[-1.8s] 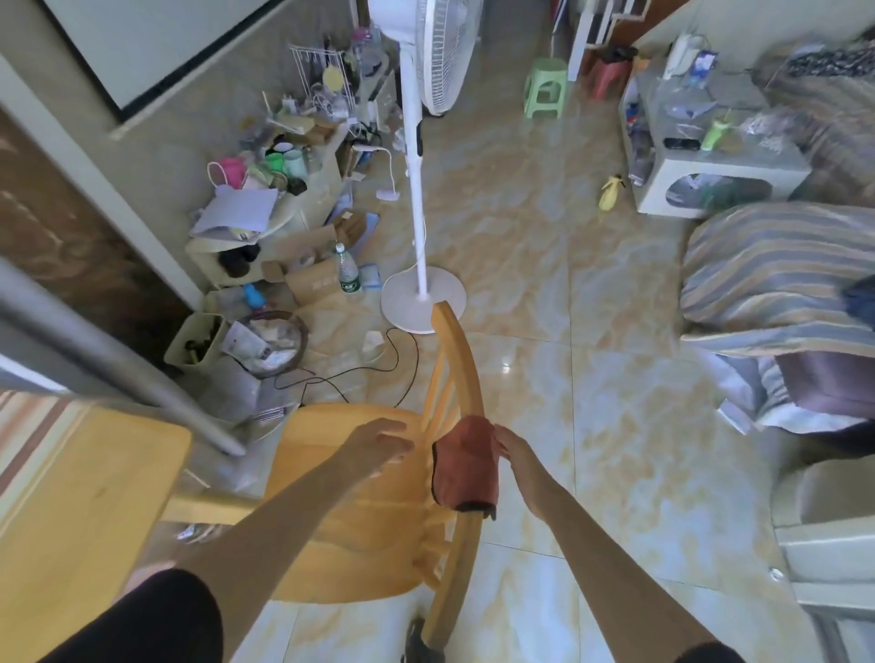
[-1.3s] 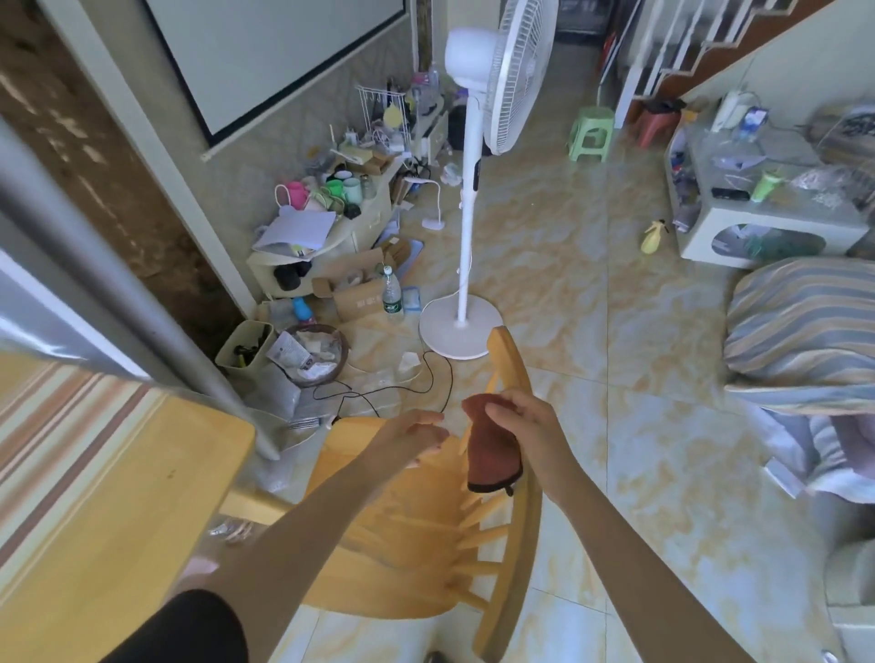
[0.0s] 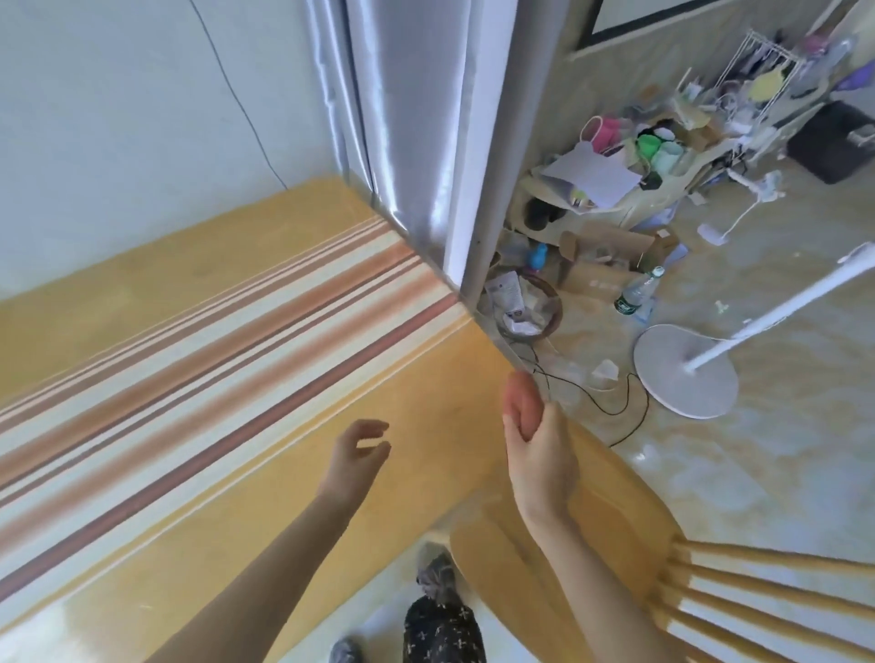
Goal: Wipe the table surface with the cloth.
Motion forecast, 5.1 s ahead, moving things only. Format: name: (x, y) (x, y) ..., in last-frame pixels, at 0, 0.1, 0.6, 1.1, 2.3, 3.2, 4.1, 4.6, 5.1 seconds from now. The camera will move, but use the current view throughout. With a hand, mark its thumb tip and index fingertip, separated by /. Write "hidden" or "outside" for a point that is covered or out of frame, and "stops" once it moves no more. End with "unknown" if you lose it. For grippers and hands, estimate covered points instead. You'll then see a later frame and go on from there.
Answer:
red cloth with black trim: (524, 403) (540, 382) (456, 431) (430, 371) (385, 297) (335, 240) (296, 220) (241, 248) (235, 233)
left hand: (387, 441)/(389, 425) (398, 439)/(387, 415) (442, 453)/(412, 399) (392, 422)/(347, 386) (353, 333)/(319, 316) (322, 294)/(310, 296) (299, 252)/(280, 237) (279, 320)/(219, 294) (282, 331)/(222, 299)
right hand: (510, 409)/(530, 417) (516, 400)/(533, 399) (461, 432)/(435, 419) (439, 383)/(416, 360) (384, 308)/(368, 284) (339, 244)/(318, 230) (294, 221)/(278, 209) (238, 250)/(219, 236) (228, 235)/(215, 217)

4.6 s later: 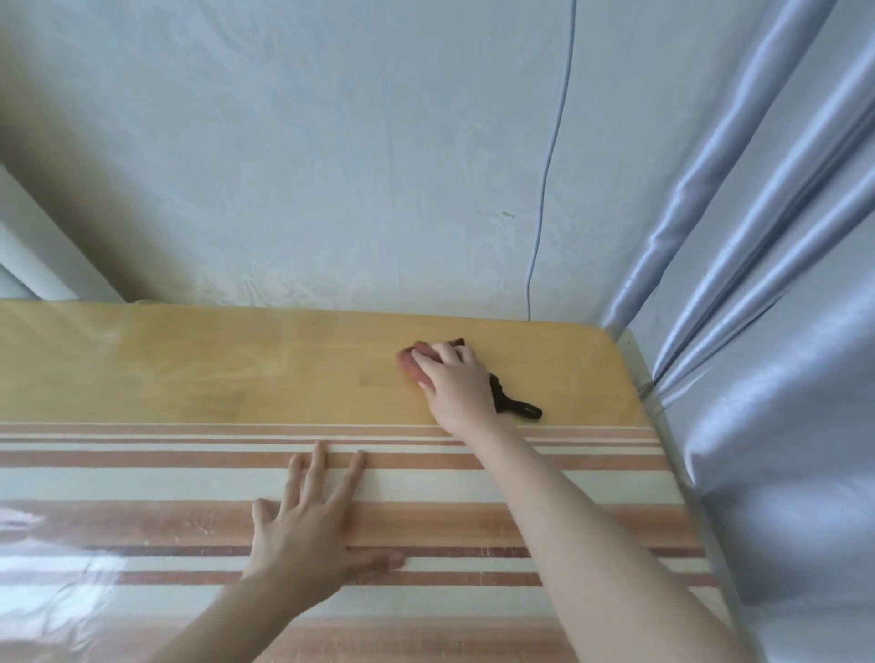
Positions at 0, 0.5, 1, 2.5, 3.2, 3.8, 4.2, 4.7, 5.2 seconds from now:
red cloth with black trim: (432, 366) (436, 343) (458, 428) outside outside outside outside outside outside
left hand: (408, 559)/(360, 441) (404, 555)/(363, 441) (396, 561)/(350, 464) outside outside outside outside outside outside
right hand: (425, 374)/(415, 345) (426, 346)/(426, 316) (460, 447)/(444, 400) outside outside outside outside outside outside

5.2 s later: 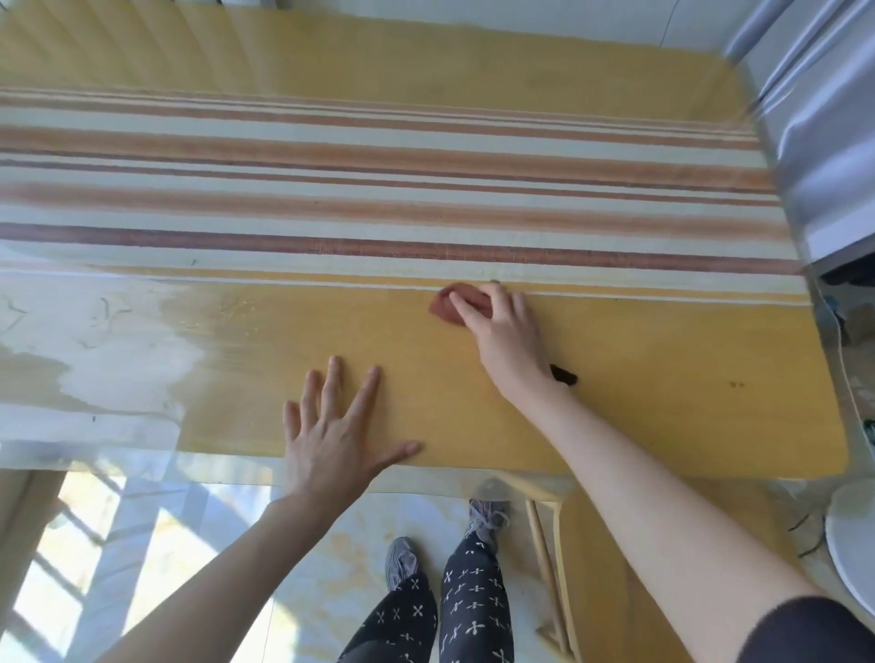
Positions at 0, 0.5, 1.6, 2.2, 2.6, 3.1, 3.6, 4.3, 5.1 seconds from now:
red cloth with black trim: (469, 306) (432, 346) (450, 257) (429, 224) (491, 126) (478, 100) (475, 69) (450, 37) (442, 61)
left hand: (420, 440)/(372, 363) (411, 407)/(376, 318) (434, 263)/(397, 205) (434, 254)/(398, 200) (435, 183)/(398, 138) (418, 127)/(406, 105) (426, 111)/(416, 92) (430, 118)/(418, 98) (382, 141)/(351, 110)
right hand: (489, 324)/(456, 290) (457, 350)/(413, 336) (464, 280)/(439, 240) (434, 258)/(417, 210) (496, 153)/(488, 113) (481, 117)/(472, 88) (486, 93)/(469, 61) (449, 44)/(442, 30) (439, 70)/(432, 53)

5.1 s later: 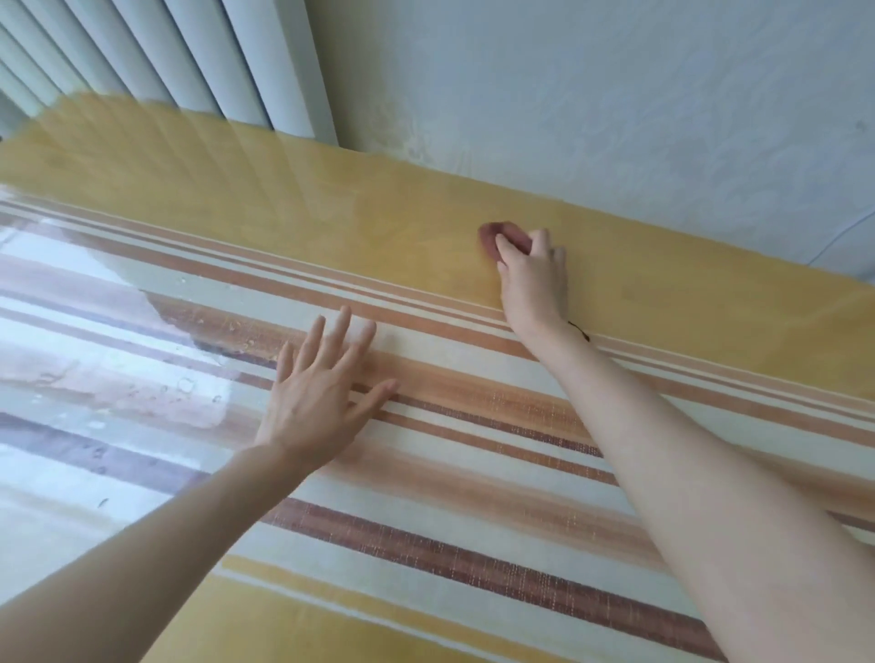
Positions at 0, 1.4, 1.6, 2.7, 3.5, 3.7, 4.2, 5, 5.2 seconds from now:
red cloth with black trim: (510, 246) (326, 633) (358, 641) (76, 646) (102, 615) outside (77, 510) (136, 563) (153, 491)
left hand: (398, 377)/(372, 312) (250, 618)/(253, 557) (392, 633)/(348, 561) outside/(117, 631) (109, 641)/(142, 606) outside (76, 525)/(114, 496) (124, 595)/(166, 569) (148, 504)/(181, 483)
right hand: (504, 258)/(499, 233) (334, 629)/(352, 553) (476, 607)/(479, 544) outside/(367, 653) outside/(367, 649) outside/(259, 621) (187, 642)/(237, 561) stops

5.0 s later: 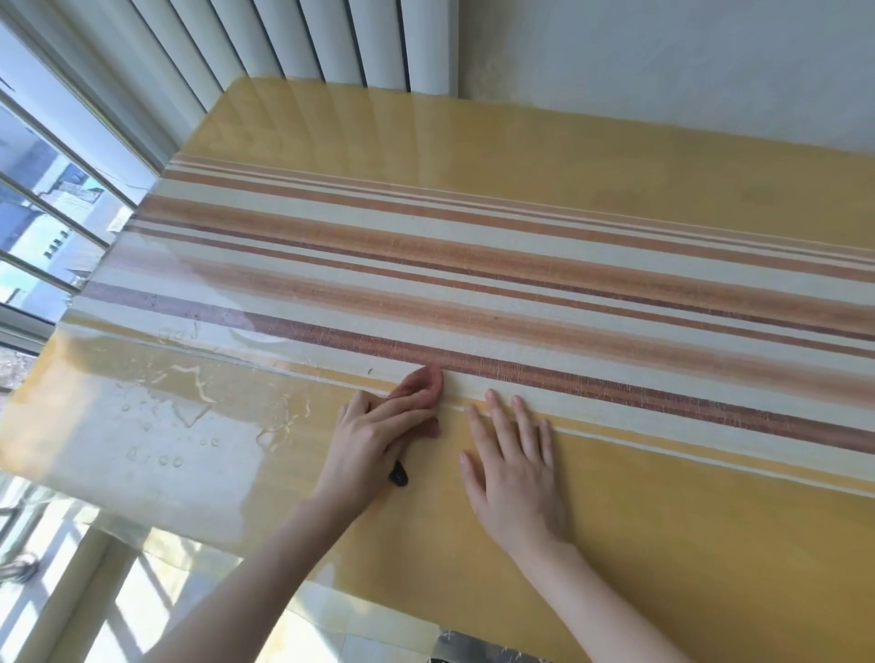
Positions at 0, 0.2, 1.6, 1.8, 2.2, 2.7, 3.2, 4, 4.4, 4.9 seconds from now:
red cloth with black trim: (414, 403) (408, 360) (490, 299) (490, 305) (490, 325) (553, 356) (552, 406) (539, 442) (543, 389) (523, 255)
left hand: (414, 422)/(432, 409) (407, 368)/(424, 355) (503, 310)/(510, 305) (499, 313)/(481, 267) (469, 307)/(466, 322) (499, 316)/(498, 304) (524, 323)/(554, 343) (496, 365)/(476, 400) (459, 379)/(454, 341) (476, 280)/(466, 245)
right hand: (464, 453)/(474, 410) (464, 453)/(472, 408) (551, 346)/(565, 316) (551, 344)/(561, 318) (504, 308)/(494, 321) (595, 313)/(619, 316) (639, 373)/(617, 363) (591, 392)/(585, 422) (505, 421)/(510, 366) (517, 268)/(518, 235)

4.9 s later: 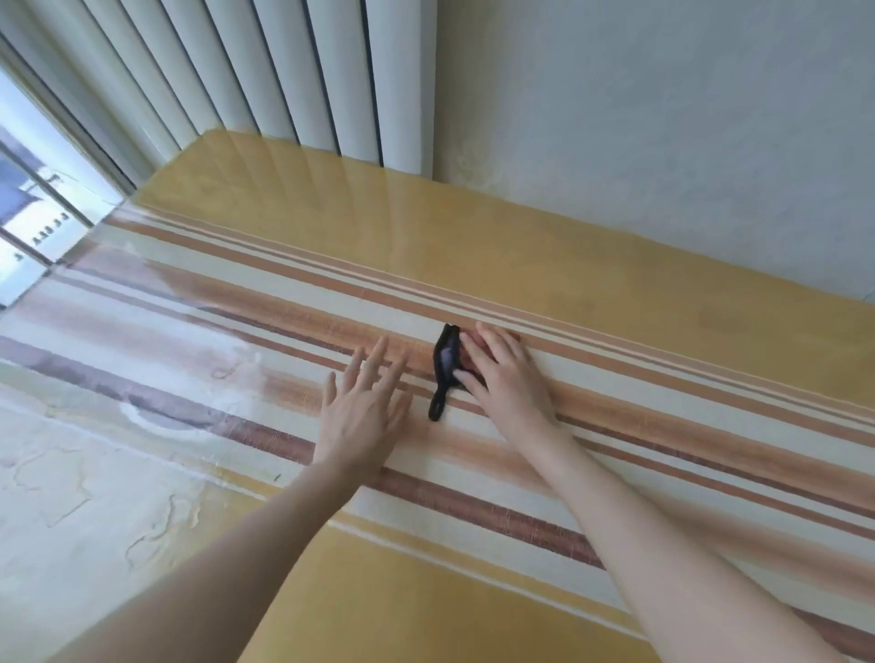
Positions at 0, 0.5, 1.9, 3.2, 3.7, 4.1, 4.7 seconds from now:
red cloth with black trim: (468, 358) (492, 287) (471, 249) (412, 271) (392, 324) (389, 360) (345, 458)
left hand: (410, 386)/(406, 344) (424, 349)/(415, 341) (440, 283)/(429, 250) (381, 367)/(323, 317) (358, 434)/(299, 375) (352, 442)/(300, 378) (316, 552)/(259, 453)
right hand: (458, 372)/(466, 335) (507, 304)/(489, 267) (497, 256)/(470, 228) (428, 285)/(413, 253) (412, 341)/(390, 304) (415, 371)/(386, 333) (370, 486)/(344, 436)

